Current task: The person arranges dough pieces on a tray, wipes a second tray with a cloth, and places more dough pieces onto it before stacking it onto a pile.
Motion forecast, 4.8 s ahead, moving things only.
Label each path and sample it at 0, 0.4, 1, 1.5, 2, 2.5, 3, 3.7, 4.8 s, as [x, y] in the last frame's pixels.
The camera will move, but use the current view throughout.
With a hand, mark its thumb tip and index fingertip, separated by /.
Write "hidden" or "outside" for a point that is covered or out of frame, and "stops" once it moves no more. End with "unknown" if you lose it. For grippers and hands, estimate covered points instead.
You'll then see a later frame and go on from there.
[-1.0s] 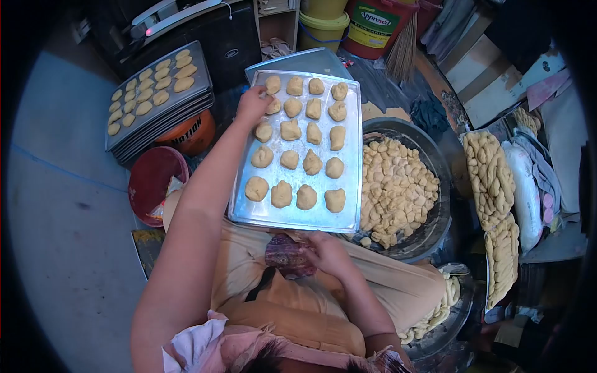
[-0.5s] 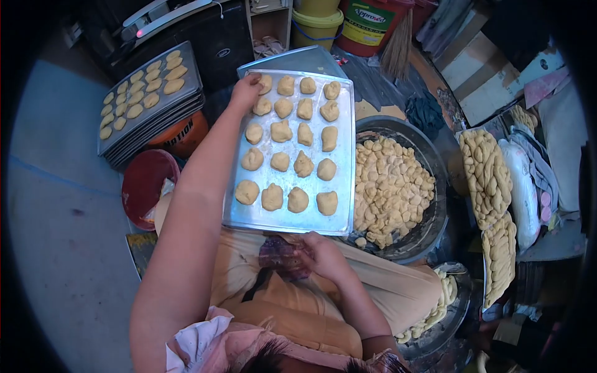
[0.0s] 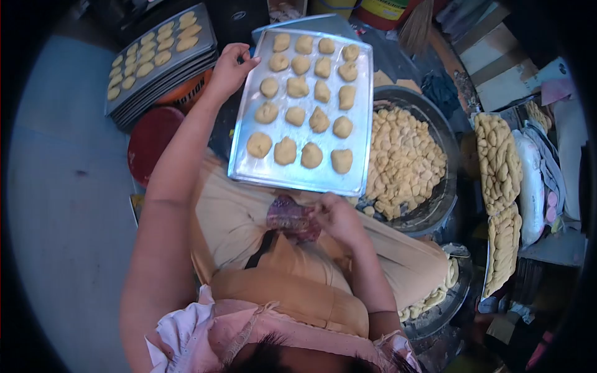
left hand: [258, 61]/[245, 62] [225, 84]/[217, 70] [227, 92]/[227, 84] [241, 113]/[242, 99] [242, 113]/[242, 101] [242, 113]/[242, 100] [243, 113]/[242, 101] [246, 95]/[239, 101] [243, 97]/[240, 100]
right hand: [314, 215]/[320, 210] [355, 184]/[367, 165] [348, 74]/[370, 61] [362, 90]/[374, 81] [363, 94]/[374, 83] stops

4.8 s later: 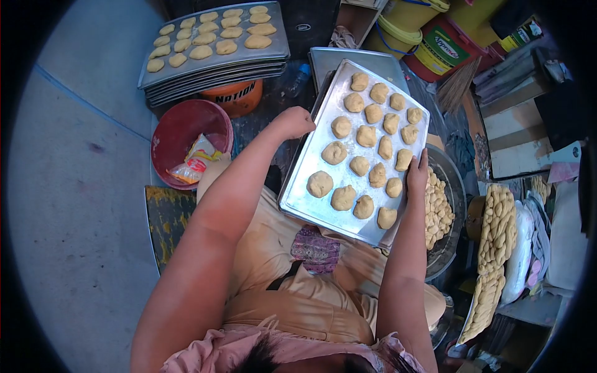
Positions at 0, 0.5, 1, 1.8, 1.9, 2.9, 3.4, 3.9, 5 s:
left hand: [312, 128]/[306, 129] [301, 104]/[297, 107] [323, 113]/[304, 124] [305, 123]/[308, 122] [306, 122]/[309, 121] [307, 128]/[311, 125] [310, 129]/[313, 122] stops
right hand: [414, 157]/[425, 149] [413, 158]/[425, 150] [413, 158]/[425, 151] [416, 157]/[426, 150] [418, 158]/[428, 151] [424, 169]/[428, 161] [426, 170]/[428, 163] [424, 168]/[428, 162] [422, 163]/[424, 161]

